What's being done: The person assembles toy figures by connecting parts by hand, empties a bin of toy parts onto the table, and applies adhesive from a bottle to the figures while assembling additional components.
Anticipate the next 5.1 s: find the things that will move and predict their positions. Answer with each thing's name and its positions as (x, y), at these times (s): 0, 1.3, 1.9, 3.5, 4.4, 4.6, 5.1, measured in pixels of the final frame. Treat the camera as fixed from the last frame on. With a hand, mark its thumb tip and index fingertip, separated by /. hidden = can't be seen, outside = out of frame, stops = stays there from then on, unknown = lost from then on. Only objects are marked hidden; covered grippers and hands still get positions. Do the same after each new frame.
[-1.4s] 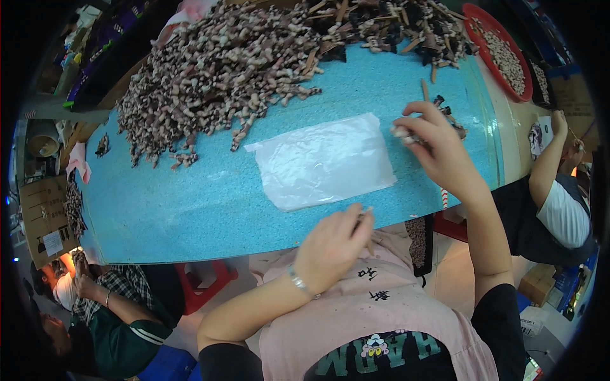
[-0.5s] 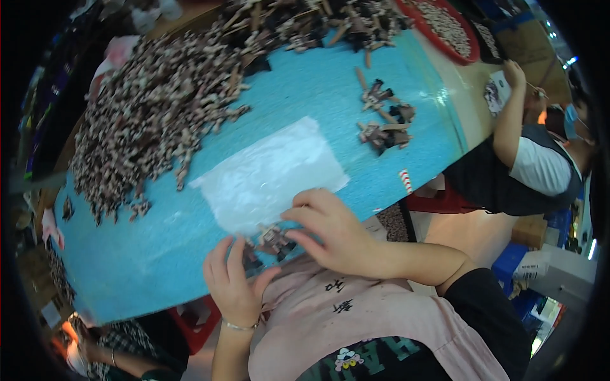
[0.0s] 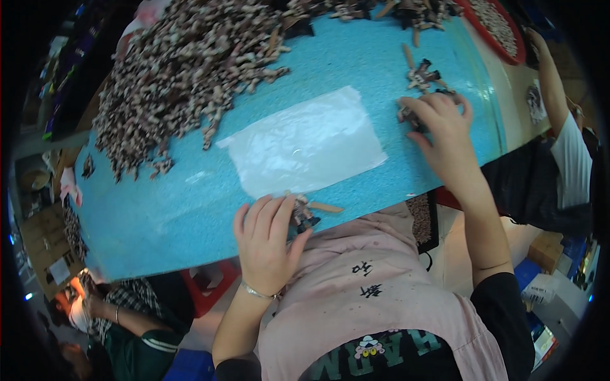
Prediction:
headless brown toy figure: (302, 214) hidden hidden (280, 211) stops
headless brown toy figure: (410, 114) (322, 206) (315, 209) hidden hidden (303, 203) (303, 203)
headless brown toy figure: hidden (428, 133) (345, 196) hidden hidden hidden hidden
headless brown toy figure: (446, 93) (446, 93) (446, 93) (365, 190) (378, 183) stops
headless brown toy figure: (422, 76) (422, 76) (422, 76) (422, 76) (422, 76) (418, 84) (426, 129)
left hand: (301, 233)/(289, 198) (320, 225)/(313, 189) (318, 228)/(309, 192) (349, 214)/(357, 174) (367, 211)/(370, 168) (377, 206)/(382, 163) (377, 202)/(384, 164)
right hand: (414, 133)/(406, 104) (423, 144)/(428, 123) (359, 217)/(358, 196) (374, 196)/(375, 172) (423, 94)/(414, 74) (420, 104)/(409, 73) (423, 150)/(407, 113)

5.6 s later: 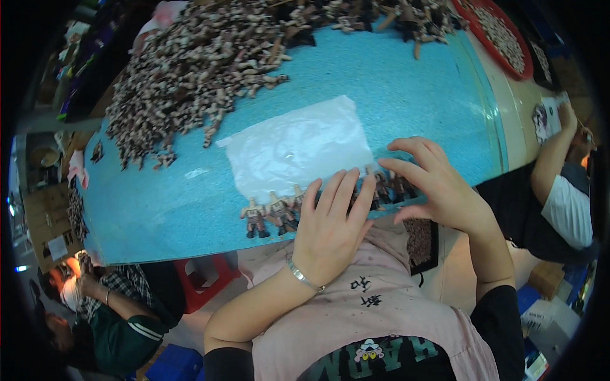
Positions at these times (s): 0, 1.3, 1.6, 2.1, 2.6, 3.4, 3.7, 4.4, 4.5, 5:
headless brown toy figure: (400, 183) (344, 186) stops
white glue bottle with long nozzle: hidden outside outside (329, 153) (282, 231) (264, 237) (263, 237) (307, 236) (313, 235) (304, 233)
left hand: (364, 219)/(368, 178) (224, 225)/(205, 199) (206, 222)/(200, 207) (188, 224)/(190, 216) (189, 224)/(192, 217) unknown
right hand: (396, 211)/(386, 163) outside outside (331, 147)/(336, 125) (280, 227)/(293, 206) (256, 241)/(255, 226) (252, 243)/(253, 228) (300, 237)/(304, 220) (304, 234)/(308, 219) (290, 235)/(295, 221)

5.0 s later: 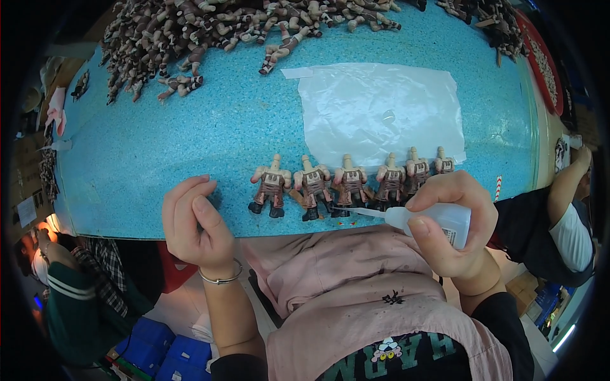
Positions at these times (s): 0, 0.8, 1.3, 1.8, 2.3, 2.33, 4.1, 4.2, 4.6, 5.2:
white glue bottle with long nozzle: (436, 224) (474, 231) (461, 224) (486, 228) (484, 225) (484, 225) (503, 220) (505, 221) (528, 220) (520, 219)
left hand: (198, 193)/(207, 183) (194, 194)/(205, 183) (189, 194)/(200, 183) (188, 194)/(199, 184) (183, 191)/(195, 182) (183, 191)/(195, 182) unknown
right hand: (401, 223)/(415, 205) (444, 234)/(452, 216) (426, 229)/(438, 211) (456, 232)/(465, 215) (454, 226)/(463, 213) (453, 226)/(462, 213) (475, 218)/(482, 207) (478, 219)/(485, 206) (506, 211)/(512, 205) (497, 215)/(503, 206)

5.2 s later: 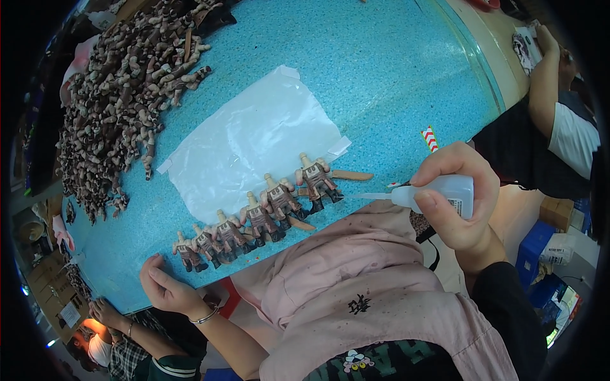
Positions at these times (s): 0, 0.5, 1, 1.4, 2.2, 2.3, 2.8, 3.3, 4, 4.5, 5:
headless brown toy figure: (187, 252) (187, 252) (187, 252) (187, 252) (187, 252) (187, 252) (187, 252) (187, 252) (187, 252) (192, 260) (205, 307)
white glue bottle with long nozzle: (441, 196) (437, 199) (463, 121) outside outside outside outside outside outside outside hidden
small pink and cream toy limb piece: hidden hidden hidden hidden hidden hidden (130, 81) (164, 157) (268, 126) (253, 130) (366, 179)
right hand: (410, 198)/(417, 182) (405, 202)/(411, 186) (453, 112)/(450, 99) outside outside outside (135, 88)/(128, 83) (166, 154)/(157, 156) (268, 136)/(256, 124) (249, 142)/(243, 132) (383, 170)/(344, 164)

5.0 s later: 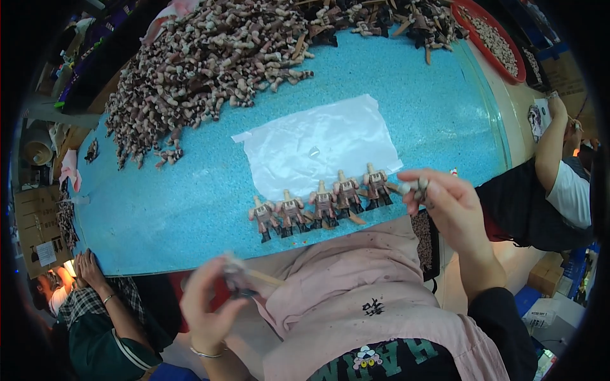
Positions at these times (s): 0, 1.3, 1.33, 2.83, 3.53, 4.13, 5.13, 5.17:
headless brown toy figure: (236, 278) (338, 256) (339, 257) (354, 314) (351, 292) (353, 296) (310, 270) (297, 264)
small pink and cream toy limb piece: (416, 189) (346, 267) (346, 267) (352, 318) (357, 303) (360, 308) (309, 295) (289, 289)
left hand: (249, 297)/(219, 261) (350, 280)/(340, 245) (350, 280)/(340, 245) (350, 318)/(350, 300) (366, 319)/(344, 278) (369, 326)/(364, 292) (321, 304)/(304, 268) (308, 299)/(288, 262)
right hand: (430, 182)/(400, 176) (359, 275)/(348, 259) (359, 274)/(348, 259) (372, 318)/(376, 321) (365, 307)/(359, 285) (368, 305)/(353, 284) (325, 286)/(293, 263) (318, 279)/(282, 256)

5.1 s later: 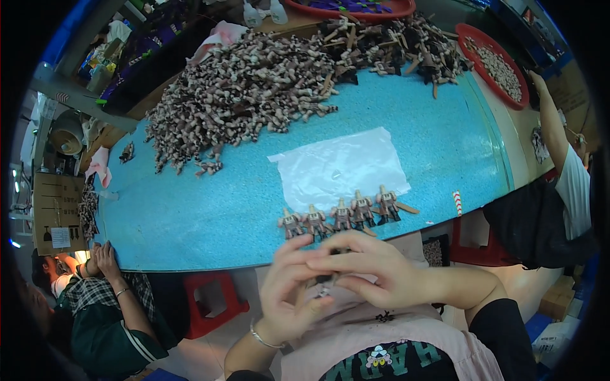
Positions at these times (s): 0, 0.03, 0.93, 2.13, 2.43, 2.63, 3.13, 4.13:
headless brown toy figure: (326, 276) (315, 270) (129, 215) stops
headless brown toy figure: (291, 225) (291, 225) (292, 230) (339, 262) (340, 262) (341, 260) (342, 259) (355, 286)
small pink and cream toy limb piece: (325, 289) (309, 281) hidden hidden hidden hidden hidden hidden
small pink and cream toy limb piece: hidden hidden (352, 159) (344, 276) (343, 275) (344, 273) (344, 275) (348, 294)
left hand: (335, 297)/(323, 267) (324, 291)/(309, 260) (298, 253)/(289, 210) (338, 288)/(335, 252) (338, 288)/(338, 253) (339, 286)/(337, 253) (338, 274)/(337, 259) (351, 295)/(351, 281)
right hand: (339, 283)/(315, 257) (334, 276)/(306, 249) (357, 162)/(348, 153) (357, 284)/(347, 268) (355, 283)/(344, 267) (355, 282)/(345, 266) (354, 282)/(346, 267) (361, 293)/(364, 295)

